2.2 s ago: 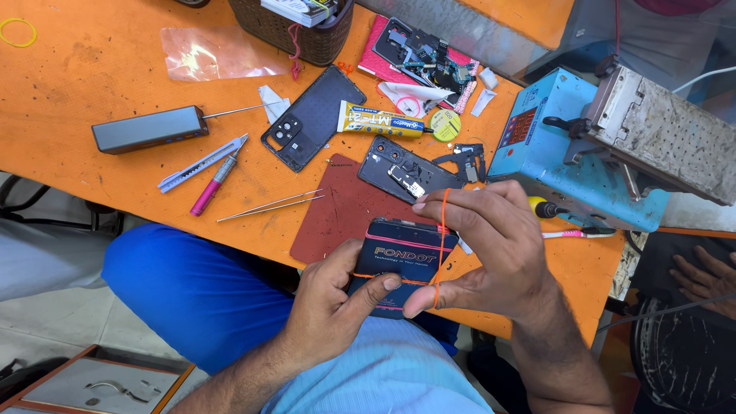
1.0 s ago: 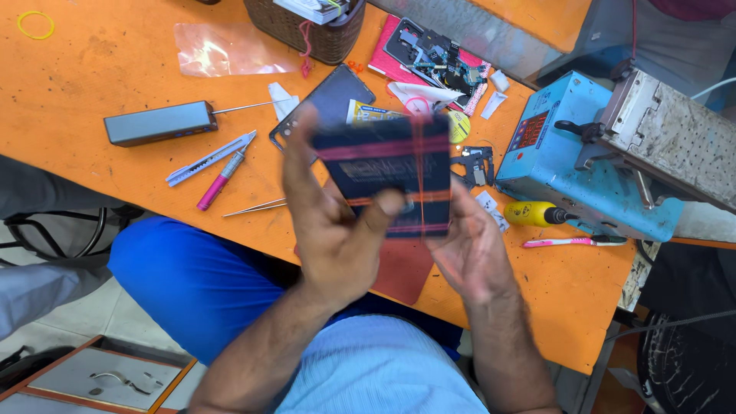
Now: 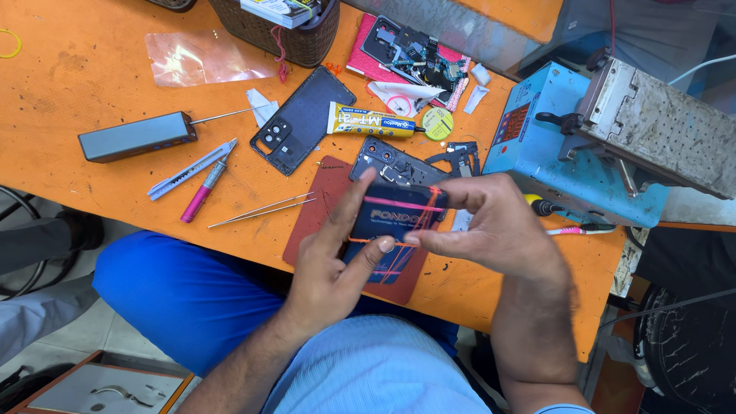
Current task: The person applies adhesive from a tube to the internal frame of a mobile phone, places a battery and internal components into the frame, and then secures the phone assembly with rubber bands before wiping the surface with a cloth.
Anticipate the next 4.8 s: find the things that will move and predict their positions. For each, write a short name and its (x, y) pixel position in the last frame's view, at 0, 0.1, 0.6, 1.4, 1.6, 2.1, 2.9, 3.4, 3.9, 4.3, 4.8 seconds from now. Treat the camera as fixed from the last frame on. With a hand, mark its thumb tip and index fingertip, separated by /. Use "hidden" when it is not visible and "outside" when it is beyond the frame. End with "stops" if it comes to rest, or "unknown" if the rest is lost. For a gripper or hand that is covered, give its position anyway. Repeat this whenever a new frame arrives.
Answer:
black phone with FONDO screen film: (393, 233) (389, 234) (342, 201) (366, 269) (341, 259) (319, 245) (341, 254) (372, 295) (378, 279) (393, 292) (352, 276)
orange rubber band: (416, 233) (407, 238) (358, 184) (348, 266) (324, 256) (299, 247) (318, 245) (344, 268) (353, 274) (377, 291) (316, 272)
pink rubber band: (400, 106) (400, 106) (400, 106) (400, 106) (400, 106) (397, 137) (393, 191) (404, 249) (486, 266) (436, 294) (388, 271)
left hand: (390, 243)/(368, 175) (387, 238)/(366, 172) (340, 200)/(318, 172) (365, 271)/(373, 253) (343, 253)/(351, 245) (318, 242)/(327, 230) (341, 256)/(349, 222) (361, 297)/(377, 277) (377, 293)/(379, 272) (385, 304)/(379, 289) (367, 292)/(365, 269)
right hand: (416, 249)/(410, 205) (422, 256)/(413, 213) (388, 244)/(376, 204) (371, 249)/(367, 233) (390, 133)/(391, 118) (368, 91)/(371, 90) (407, 187)/(405, 183) (408, 242)/(416, 234) (482, 331)/(474, 235) (397, 410)/(435, 233) (390, 362)/(382, 237)

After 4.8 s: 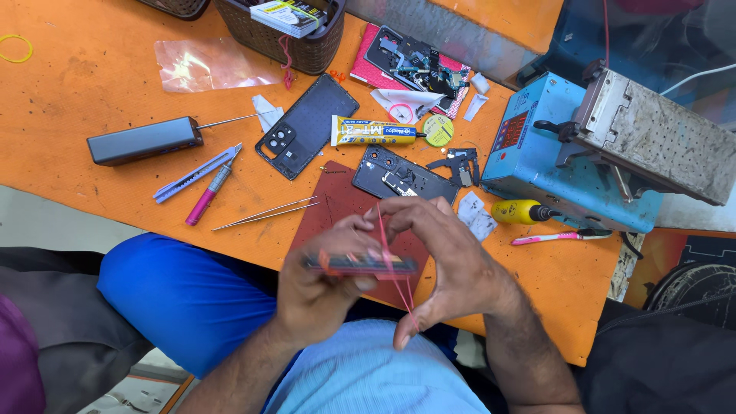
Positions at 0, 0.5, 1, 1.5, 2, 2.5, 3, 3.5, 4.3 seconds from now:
black phone with FONDO screen film: (359, 266) (273, 120) (369, 173) (399, 238) (405, 229) (401, 282) (390, 302) (405, 254) (421, 247)
orange rubber band: (323, 262) (279, 167) (326, 165) (378, 242) (386, 233) (402, 240) (412, 245) (419, 248) (435, 239)
pink rubber band: (393, 262) (381, 209) (386, 170) (447, 232) (441, 220) (418, 238) (404, 250) (394, 257) (411, 251)
left hand: (374, 281)/(372, 259) (231, 123)/(249, 84) (360, 184)/(319, 132) (400, 258)/(367, 200) (396, 254)/(383, 191) (376, 289)/(388, 254) (417, 255)/(460, 211) outside outside
right hand: (397, 351)/(387, 228) (456, 354)/(463, 355) (499, 290)/(439, 168) (437, 278)/(404, 204) (412, 269)/(405, 208) (393, 306)/(384, 287) (405, 299)/(393, 274) (410, 279)/(399, 264) (428, 271)/(416, 252)

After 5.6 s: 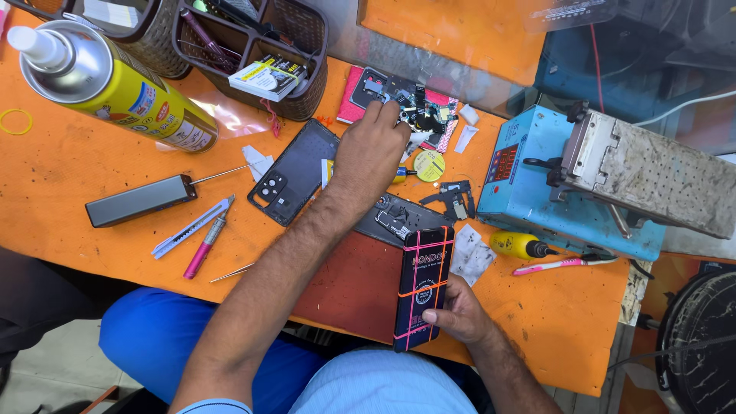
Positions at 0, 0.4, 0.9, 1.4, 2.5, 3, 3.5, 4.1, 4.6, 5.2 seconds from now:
black phone with FONDO screen film: (423, 287) (423, 290) (428, 284) (421, 270) (398, 275) (391, 274) (390, 275) (396, 275) (421, 287) (449, 317)
orange rubber band: (439, 279) (438, 282) (442, 278) (437, 265) (411, 274) (406, 273) (405, 271) (412, 273) (437, 292) (473, 320)
pink rubber band: (413, 289) (414, 292) (420, 285) (413, 271) (386, 274) (381, 274) (378, 276) (385, 274) (413, 291) (454, 316)
white wiping cloth: (414, 138) (373, 140) (317, 298) (325, 273) hidden hidden hidden hidden (267, 249) (375, 343)
left hand: (395, 142)/(398, 135) (349, 168)/(363, 152) (308, 299)/(315, 290) (317, 291)/(318, 275) unknown
right hand: (429, 315)/(415, 292) (429, 318)/(415, 295) (429, 312)/(416, 291) (423, 300)/(412, 275) (398, 305)/(392, 278) (392, 303)/(386, 273) (389, 290)/(382, 276) (396, 289)/(390, 274) (414, 305)/(404, 288) (424, 336)/(421, 315)

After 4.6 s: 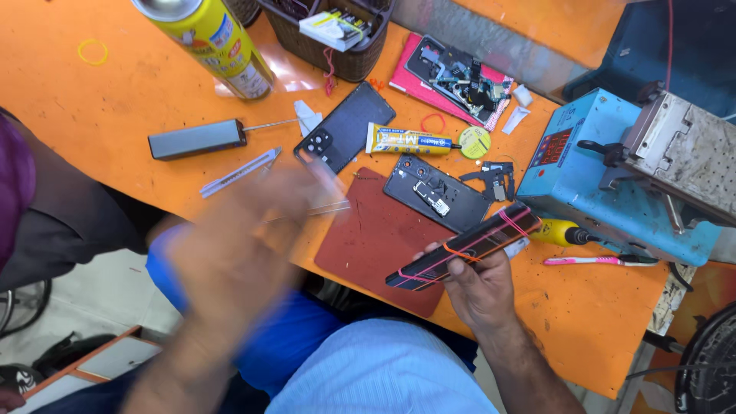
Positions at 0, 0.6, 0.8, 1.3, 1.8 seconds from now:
black phone with FONDO screen film: (463, 246) (490, 277) (476, 275) (450, 257) (472, 217)
orange rubber band: (479, 254) (515, 281) (503, 277) (472, 265) (492, 229)
pink rubber band: (454, 251) (496, 276) (479, 270) (436, 254) (456, 210)
white wiping cloth: (322, 184) (419, 295) (461, 288) (415, 264) (406, 294)
left hand: (290, 215)/(294, 196) (416, 294)/(427, 278) (437, 290)/(443, 272) (412, 261)/(414, 244) (398, 300)/(403, 286)
right hand: (455, 263)/(445, 246) (462, 292)/(461, 272) (428, 298)/(426, 284) (438, 277)/(435, 253) (542, 221)/(462, 191)

